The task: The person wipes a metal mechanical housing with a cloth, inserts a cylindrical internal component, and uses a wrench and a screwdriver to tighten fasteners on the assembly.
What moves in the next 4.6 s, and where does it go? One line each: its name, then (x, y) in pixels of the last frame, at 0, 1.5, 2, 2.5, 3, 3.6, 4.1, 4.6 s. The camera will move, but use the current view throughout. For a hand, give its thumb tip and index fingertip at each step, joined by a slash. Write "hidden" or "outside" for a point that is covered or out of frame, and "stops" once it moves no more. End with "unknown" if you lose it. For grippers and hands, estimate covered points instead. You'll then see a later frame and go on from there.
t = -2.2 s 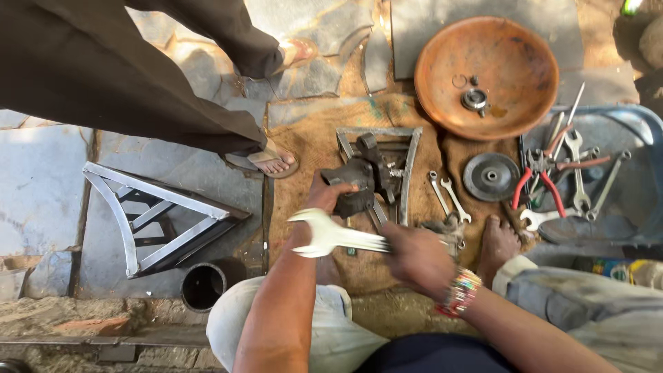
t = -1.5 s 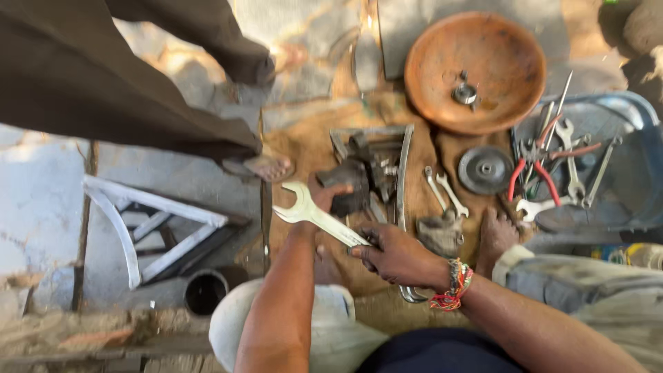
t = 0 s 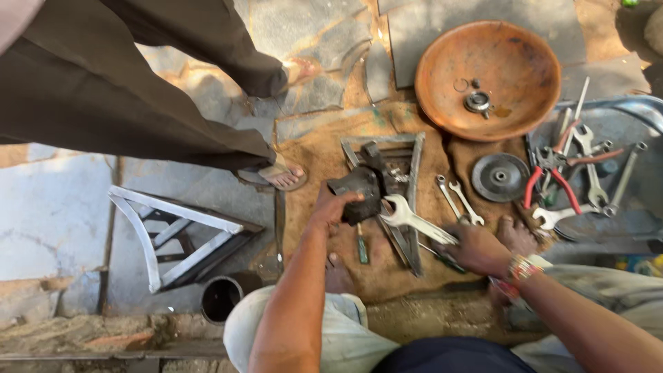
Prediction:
large silver open-end wrench: (440, 237) (439, 241) (442, 264) (424, 254) (421, 235) (358, 229) (399, 245) (439, 237)
right hand: (442, 260)/(444, 243) (433, 246)/(438, 223) (442, 276)/(451, 274) (434, 264)/(429, 247) (416, 237)/(422, 247) (369, 241)/(371, 238) (400, 260)/(407, 262) (428, 250)/(433, 247)

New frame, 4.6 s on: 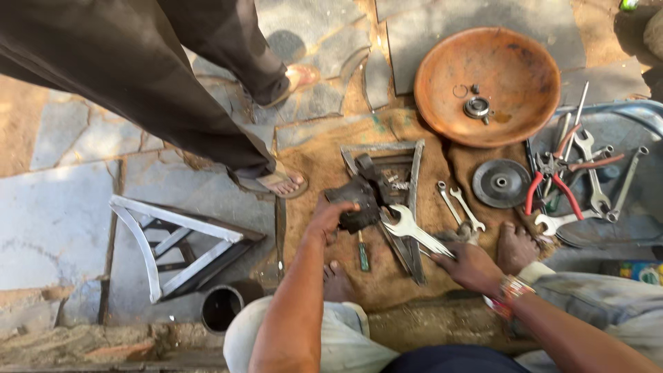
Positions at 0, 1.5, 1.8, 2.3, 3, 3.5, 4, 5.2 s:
large silver open-end wrench: (439, 248) (454, 234) stops
black metal housing with shaft: (357, 203) (351, 216) (351, 217) (354, 198) (383, 183) (395, 211) (398, 202) (398, 200)
triangular metal flange plate: (376, 180) (361, 196) (361, 197) (369, 177) (381, 169) (391, 200) (394, 194) (395, 192)
left hand: (356, 202)/(337, 189) (335, 196)/(314, 204) (340, 202)/(314, 209) (333, 183)/(336, 182) (360, 179)/(352, 179) (383, 197)/(376, 208) (388, 197)/(385, 202) (389, 191)/(383, 192)
right hand: (429, 258)/(434, 255) (377, 224)/(385, 194) (367, 224)/(372, 201) (386, 205)/(388, 174) (409, 187)/(409, 154) (399, 177)/(405, 177) (407, 185)/(412, 186) (408, 183)/(409, 185)

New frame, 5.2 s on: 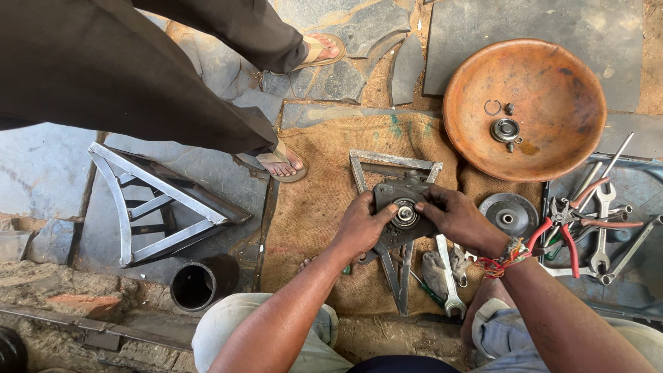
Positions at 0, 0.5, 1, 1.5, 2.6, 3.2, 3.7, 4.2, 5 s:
black metal housing with shaft: (402, 220) (402, 220) (402, 220) (402, 220) (400, 165) (395, 182) (393, 182) (393, 183) (385, 193)
triangular metal flange plate: (400, 210) (400, 210) (400, 210) (400, 211) (409, 203) (506, 208) (551, 209) (640, 163) (583, 179)
left hand: (395, 209)/(387, 205) (395, 209)/(387, 203) (395, 207)/(387, 201) (395, 208)/(387, 203) (372, 165)/(367, 164) (417, 197)/(371, 146) (415, 164)/(378, 148) (409, 164)/(378, 149) (396, 172)/(369, 162)
right hand: (417, 206)/(417, 205) (415, 208)/(419, 205) (416, 206)/(419, 200) (416, 206)/(422, 200) (436, 190)/(436, 190) (548, 202)/(540, 201) (594, 215)/(588, 213) outside (605, 186)/(595, 187)

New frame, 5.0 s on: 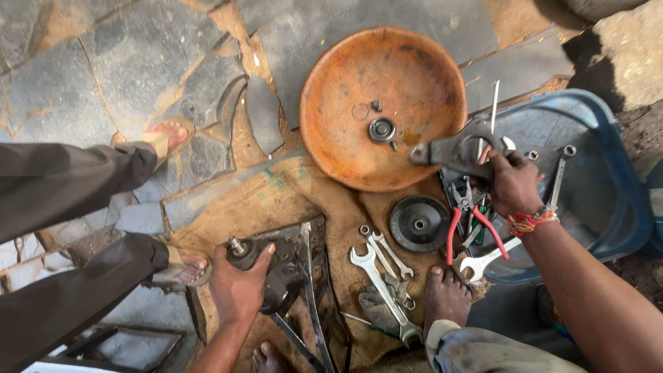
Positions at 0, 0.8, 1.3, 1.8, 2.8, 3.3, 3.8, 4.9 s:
triangular metal flange plate: (466, 151) (397, 155) (381, 142) (425, 86) (463, 89) (456, 82) (441, 91) (441, 91)
orange shallow bowl: (382, 109) (382, 109) (372, 85) (347, 58) stops
left hand: (270, 249)/(241, 250) (270, 252)/(244, 252) (267, 253)/(242, 254) (269, 257)/(237, 256) (266, 257)/(241, 256) (272, 253)/(249, 246) (263, 253)/(240, 248) (298, 281)/(250, 260)
right hand: (489, 149)/(484, 152) (418, 151)/(418, 155) (396, 143)/(399, 144) (440, 81)/(443, 80) (464, 88)/(457, 84) (458, 88)/(449, 87) (396, 163)/(396, 157) (330, 285)/(331, 239)

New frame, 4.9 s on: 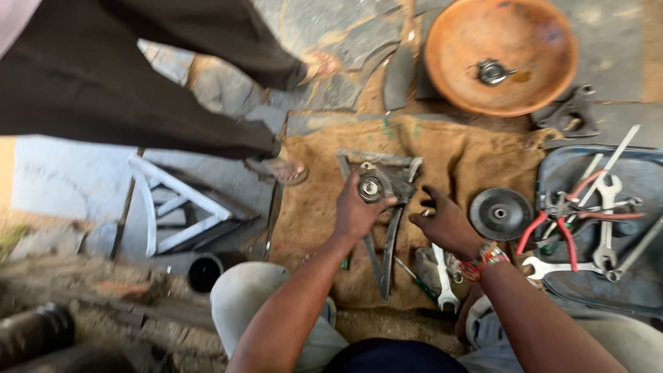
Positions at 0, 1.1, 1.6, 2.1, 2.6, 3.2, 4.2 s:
black metal housing with shaft: (381, 189) (383, 203) (385, 204) (385, 204) (385, 205) (385, 205) (378, 197)
left hand: (394, 200)/(365, 169) (381, 232)/(377, 192) (378, 230)/(377, 194) (378, 230)/(369, 189) (359, 198)/(361, 187) (358, 192)/(361, 189) (351, 190)/(373, 191)
right hand: (414, 219)/(427, 188) (412, 227)/(415, 188) (422, 214)/(420, 183) (419, 220)/(418, 193) (418, 217)/(416, 191) (423, 223)/(426, 193) (439, 281)/(413, 247)

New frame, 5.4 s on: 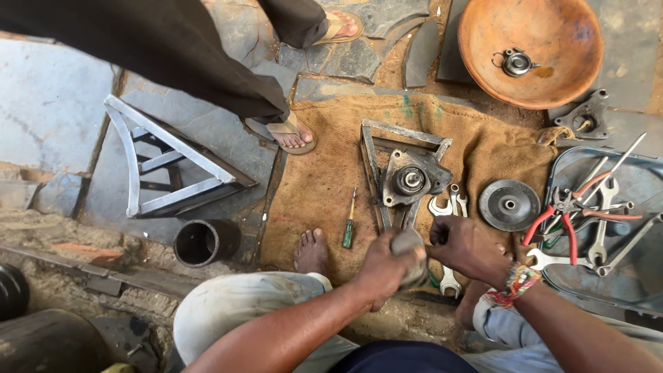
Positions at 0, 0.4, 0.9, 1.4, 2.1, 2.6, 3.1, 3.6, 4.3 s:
black metal housing with shaft: (412, 178) (412, 178) (413, 179) (413, 181) (406, 196) (411, 195) stops
dirty grey cloth: (410, 257) (413, 258) (391, 242) (393, 227) (373, 214) (366, 219) (375, 216) stops
left hand: (420, 250)/(408, 234) (416, 236)/(422, 247) (385, 209)/(384, 213) (394, 200)/(392, 204) (424, 213)/(408, 210) (370, 184)/(362, 190) (404, 181)/(379, 178) (400, 185)/(378, 178) (404, 190)/(382, 180)
right hand: (423, 248)/(437, 238) (432, 248)/(441, 228) (429, 189)/(445, 159) (407, 192)/(426, 154) (430, 227)/(432, 213) (446, 226)/(450, 226) (443, 226)/(448, 228) (445, 228)/(444, 229) (448, 229)/(445, 223)

